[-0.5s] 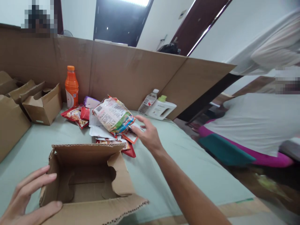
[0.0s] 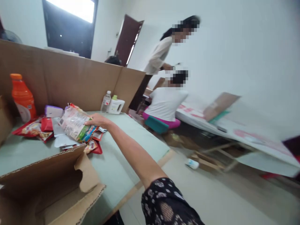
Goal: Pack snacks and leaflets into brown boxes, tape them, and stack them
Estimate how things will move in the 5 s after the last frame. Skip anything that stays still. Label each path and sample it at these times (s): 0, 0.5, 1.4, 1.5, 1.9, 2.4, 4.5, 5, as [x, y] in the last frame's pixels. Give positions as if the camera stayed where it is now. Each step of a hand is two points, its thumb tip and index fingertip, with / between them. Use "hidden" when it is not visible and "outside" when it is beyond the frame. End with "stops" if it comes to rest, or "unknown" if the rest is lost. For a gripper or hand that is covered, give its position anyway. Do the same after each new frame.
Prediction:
brown cardboard box: hidden [59, 201] [62, 202] [63, 203] [66, 202] [63, 202] [66, 198] [140, 186]
large clear multicolored snack bag: [77, 123] [86, 95] [56, 201] [52, 209] [55, 214] [56, 216] hidden hidden
right hand: [84, 125]/[86, 125] [94, 124]/[92, 121] [81, 184]/[84, 195] [76, 195]/[75, 206] [77, 205]/[63, 214] outside/[83, 210] outside/[80, 198] [164, 207]/[154, 181]

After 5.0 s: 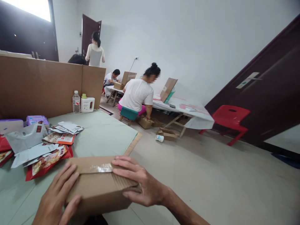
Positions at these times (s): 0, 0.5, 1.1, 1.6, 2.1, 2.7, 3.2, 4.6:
brown cardboard box: [101, 183] [111, 159] [112, 141] [99, 114] stops
left hand: [73, 193]/[79, 173] [89, 155]/[94, 145] [77, 195]/[85, 181] unknown
right hand: [124, 193]/[112, 172] [126, 177]/[118, 151] [124, 144]/[121, 134] [102, 115]/[103, 109] [87, 135]/[87, 127] [69, 145]/[71, 135] [70, 145]/[71, 134] [72, 158]/[72, 151]

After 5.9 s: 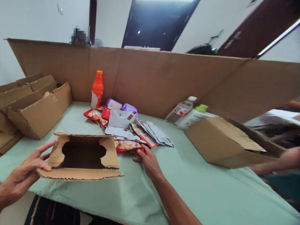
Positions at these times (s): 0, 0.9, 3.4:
small brown box with notched flaps: [82, 157] [99, 171] [109, 173]
red snack packet: [127, 146] [119, 137] [214, 115]
left hand: [41, 166]/[50, 171] [57, 176]/[66, 175] [81, 176]/[88, 155]
right hand: [134, 147]/[135, 141] [140, 193]/[132, 162] [157, 164]/[154, 163]

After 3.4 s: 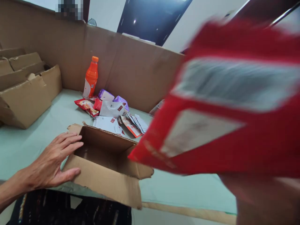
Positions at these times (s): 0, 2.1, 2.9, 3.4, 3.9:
red snack packet: [225, 106] [111, 160] stops
flat white sachet: [107, 124] [195, 132] [108, 150] [109, 151] [110, 153]
left hand: [77, 166]/[85, 145] [91, 190]/[98, 165] [86, 193]/[98, 166] [86, 189]/[98, 167] [90, 195]/[98, 166]
right hand: [149, 151]/[146, 150] [174, 142]/[159, 137] [129, 119]/[120, 120] [117, 128]/[114, 128] unknown

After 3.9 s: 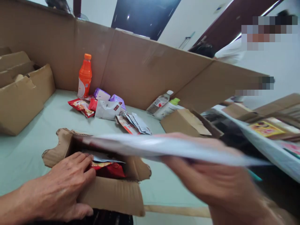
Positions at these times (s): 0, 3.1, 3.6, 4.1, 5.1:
small brown box with notched flaps: [101, 172] [98, 148] [205, 184] [223, 157] [218, 160]
orange and white Three Squirrels pouch: [127, 125] [127, 125] [127, 125] [127, 125] [134, 127]

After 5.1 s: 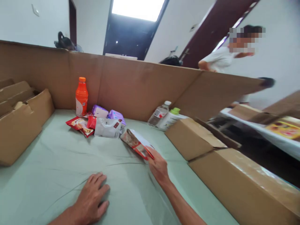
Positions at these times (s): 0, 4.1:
long brown cardboard box: [18, 134] [83, 208]
orange and white Three Squirrels pouch: [137, 146] [140, 173]
left hand: [102, 203]/[109, 191] outside

